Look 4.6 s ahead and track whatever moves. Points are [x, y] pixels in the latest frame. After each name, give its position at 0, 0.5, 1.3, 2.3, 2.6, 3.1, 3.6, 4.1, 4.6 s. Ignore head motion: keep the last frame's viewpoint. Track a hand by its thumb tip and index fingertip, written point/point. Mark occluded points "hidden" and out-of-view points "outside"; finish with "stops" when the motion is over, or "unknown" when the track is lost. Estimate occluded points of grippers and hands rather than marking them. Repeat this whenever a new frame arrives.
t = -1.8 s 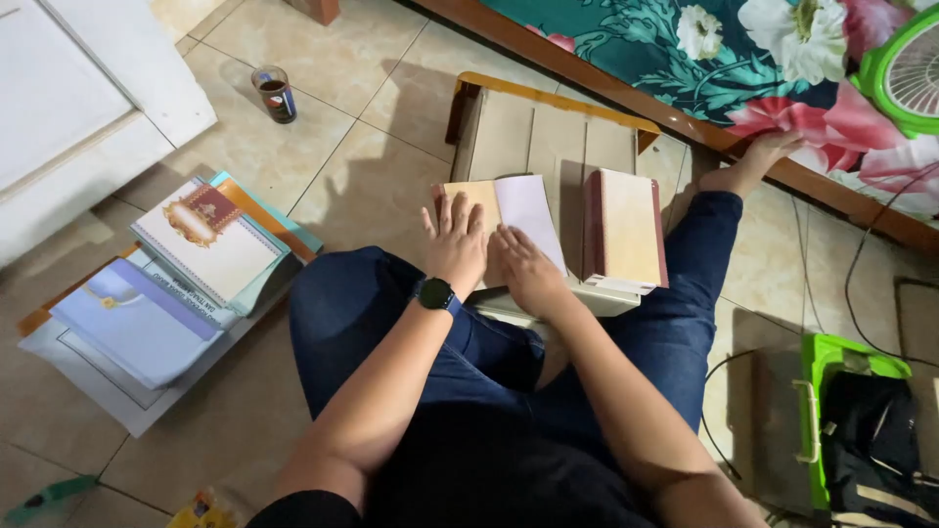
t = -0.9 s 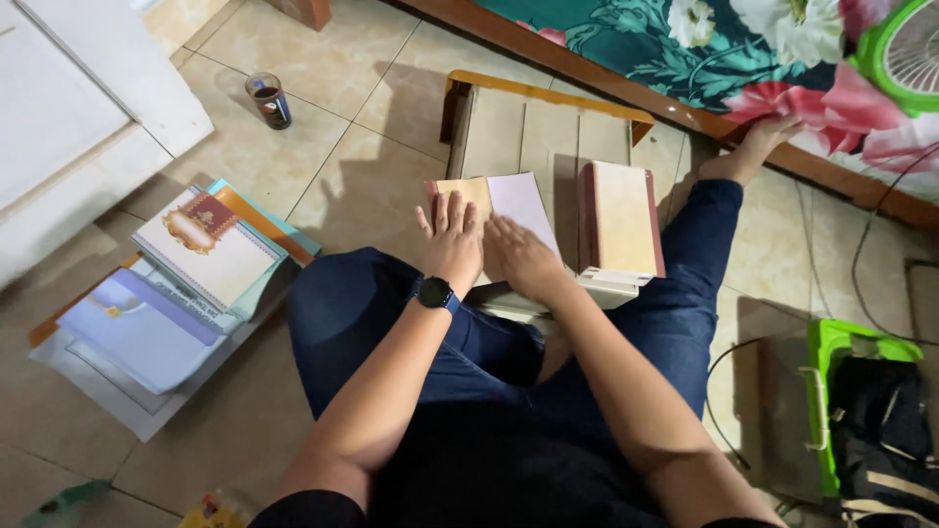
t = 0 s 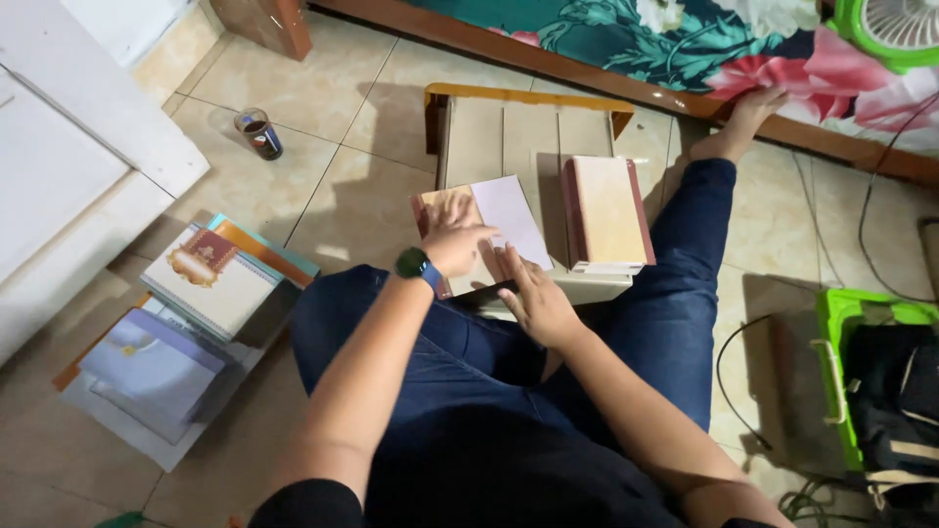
cream card with maroon border: [456, 239] [444, 248] [543, 231] [612, 205] stops
cream card with maroon border: [509, 217] [509, 217] [509, 217] [509, 217] [485, 222] [479, 228] [475, 231] [451, 228] [448, 232]
left hand: [475, 254]/[496, 229] [447, 241]/[418, 214] [522, 226]/[519, 215] [550, 252]/[538, 212] [506, 277]/[504, 245] [504, 285]/[495, 267] [506, 285]/[495, 260] [452, 242]/[451, 209] [477, 243]/[471, 215]
right hand: [500, 294]/[510, 242] [502, 292]/[508, 245] [572, 262]/[596, 213] [597, 234]/[609, 212] [533, 256]/[553, 227] [551, 247]/[552, 218] [529, 256]/[539, 224] [495, 273]/[483, 253] [495, 271]/[483, 243]

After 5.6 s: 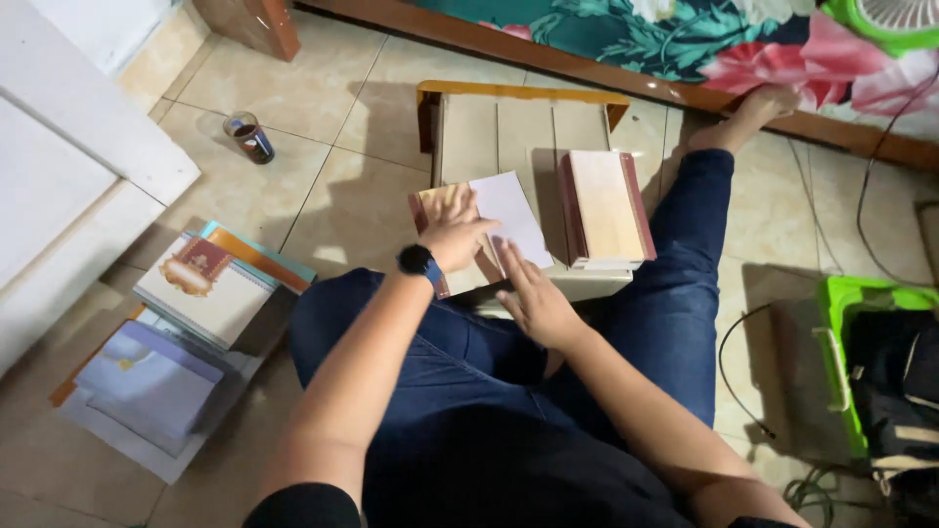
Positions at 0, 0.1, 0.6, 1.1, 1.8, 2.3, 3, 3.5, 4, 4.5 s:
cream card with maroon border: [453, 235] [455, 237] [428, 265] [562, 218] [612, 200] stops
cream card with maroon border: [509, 214] [509, 214] [509, 214] [509, 214] [509, 214] [509, 214] [478, 223] [476, 221] [476, 223] [447, 223]
left hand: [477, 246]/[501, 217] [474, 258]/[486, 212] [432, 247]/[397, 217] [533, 210]/[524, 192] [616, 263]/[597, 190] [572, 262]/[553, 206] [496, 277]/[492, 251] [497, 274]/[486, 244] [497, 267]/[487, 238] [442, 234]/[436, 193]
right hand: [495, 296]/[499, 245] [506, 284]/[513, 235] [510, 278]/[515, 237] [575, 257]/[611, 207] [629, 228]/[650, 190] [630, 223]/[655, 188] [536, 232]/[555, 206] [523, 248]/[529, 205] [536, 240]/[536, 212] [483, 269]/[475, 249]

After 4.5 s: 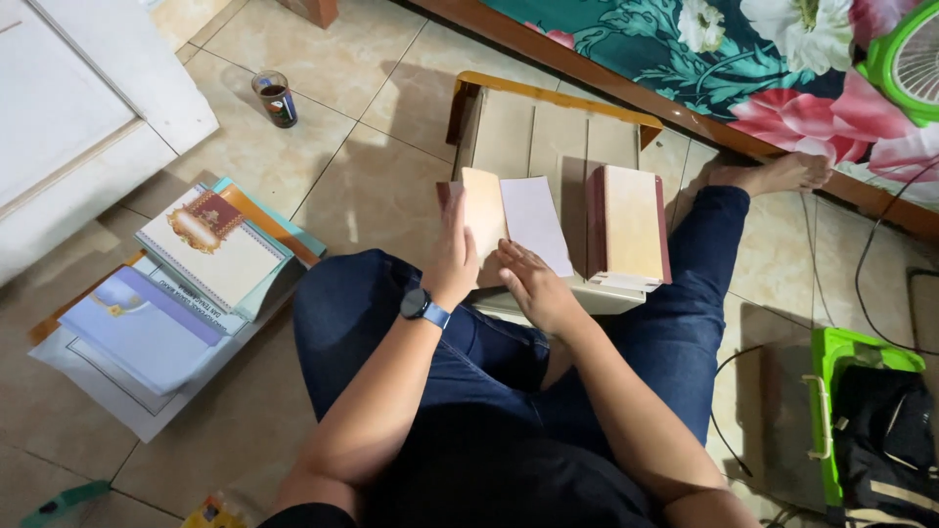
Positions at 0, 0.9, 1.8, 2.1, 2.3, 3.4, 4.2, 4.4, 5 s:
cream card with maroon border: [481, 221] [477, 226] [458, 247] [464, 250] [557, 232] [632, 227] stops
cream card with maroon border: [534, 221] [534, 221] [534, 221] [534, 221] [534, 221] [534, 221] [503, 228] [508, 225] [478, 225]
left hand: [465, 232]/[467, 190] [492, 239]/[486, 211] [454, 234]/[422, 206] [436, 242]/[433, 238] [520, 232]/[520, 227] [568, 250]/[558, 216] [510, 285]/[496, 261] [517, 285]/[494, 254] [492, 246]/[470, 200]
right hand: [503, 272]/[496, 251] [516, 265]/[501, 230] [519, 295]/[520, 254] [530, 285]/[533, 249] [559, 278]/[587, 236] [660, 248]/[687, 218] [527, 267]/[550, 237] [545, 257]/[562, 215] [510, 273]/[496, 260]

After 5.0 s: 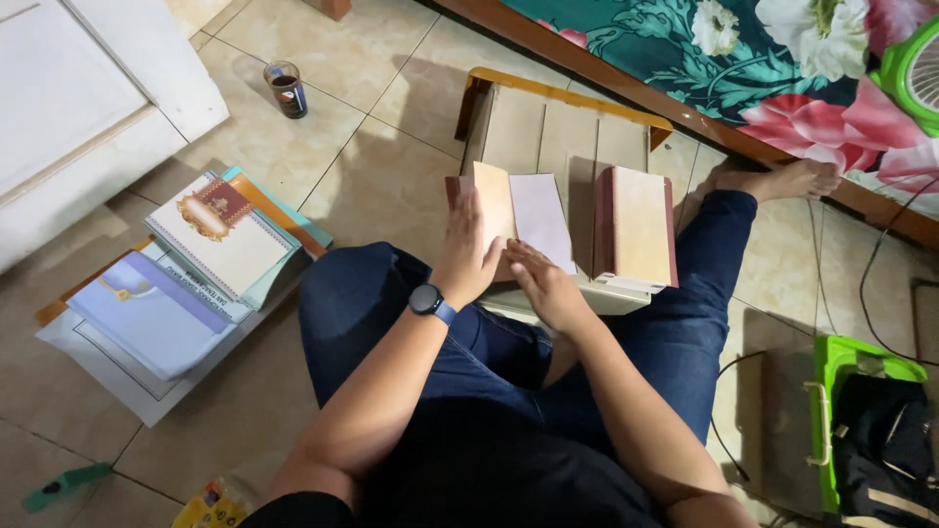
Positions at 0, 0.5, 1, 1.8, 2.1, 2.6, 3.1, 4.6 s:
cream card with maroon border: [489, 216] [480, 223] [482, 223] [478, 226] [477, 249] [469, 251] [642, 209] [641, 219]
cream card with maroon border: [540, 219] [540, 219] [540, 219] [540, 219] [540, 219] [540, 219] [540, 219] [497, 217]
left hand: [500, 238]/[480, 191] [488, 246]/[489, 215] [489, 244]/[484, 212] [492, 242]/[521, 218] [490, 245]/[481, 192] [439, 246]/[433, 240] [612, 230]/[606, 202] [518, 284]/[501, 255]
right hand: [518, 266]/[504, 253] [506, 231]/[503, 192] [511, 251]/[503, 213] [515, 289]/[543, 237] [524, 282]/[551, 230] [557, 270]/[571, 227] [649, 248]/[686, 215] [584, 229]/[537, 218]

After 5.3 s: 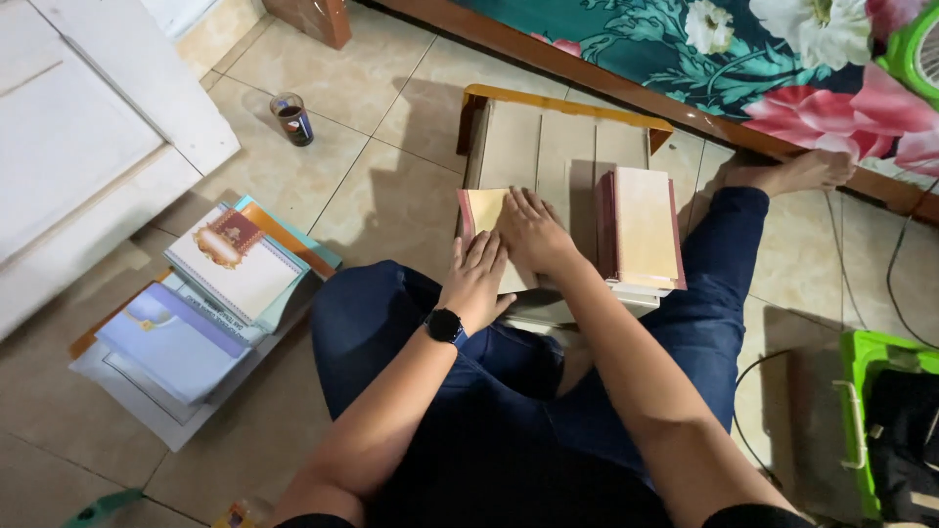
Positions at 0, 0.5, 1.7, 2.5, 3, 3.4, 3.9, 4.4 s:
cream card with maroon border: [493, 239] [503, 241] [666, 237] hidden hidden hidden hidden hidden
stack of folded cream and maroon cards: [641, 233] [641, 233] [636, 241] [641, 233] [568, 224] [587, 236] [581, 232] [576, 236]
left hand: [514, 295]/[503, 249] [503, 294]/[508, 245] [653, 257]/[610, 223] [622, 269]/[605, 219] [551, 254]/[521, 201] [548, 259]/[522, 189] [558, 255]/[528, 208] [549, 262]/[525, 215]
right hand: [505, 243]/[510, 194] [536, 311]/[527, 269] [635, 242]/[654, 252] [636, 242]/[654, 241] [591, 257]/[595, 211] [600, 269]/[627, 223] [595, 270]/[611, 242] [557, 270]/[568, 207]

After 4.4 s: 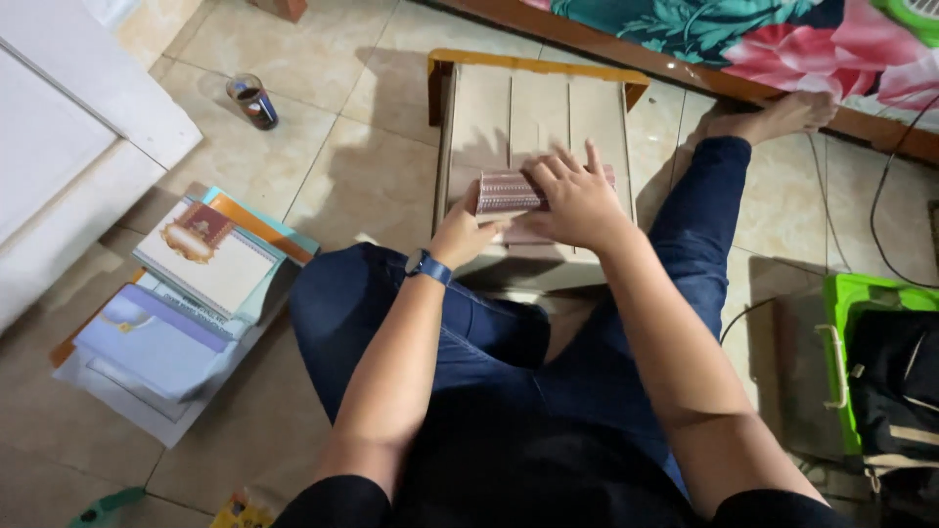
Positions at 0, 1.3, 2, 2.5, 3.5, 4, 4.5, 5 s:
stack of folded cream and maroon cards: [540, 198] [551, 184] [255, 326] [199, 459] [224, 518] [213, 507] stops
left hand: [515, 227]/[488, 181] [539, 219]/[507, 192] [257, 368]/[221, 363] [220, 453]/[198, 470] [236, 517]/outside [203, 426]/[160, 409] [196, 262]/[139, 293] [253, 285]/[214, 308]
right hand: [525, 235]/[530, 168] [541, 228]/[554, 211] [300, 372]/[312, 328] [234, 473]/[225, 418] [253, 499]/[272, 475] [240, 430]/[256, 425] [248, 238]/[278, 230] [232, 262]/[270, 240]

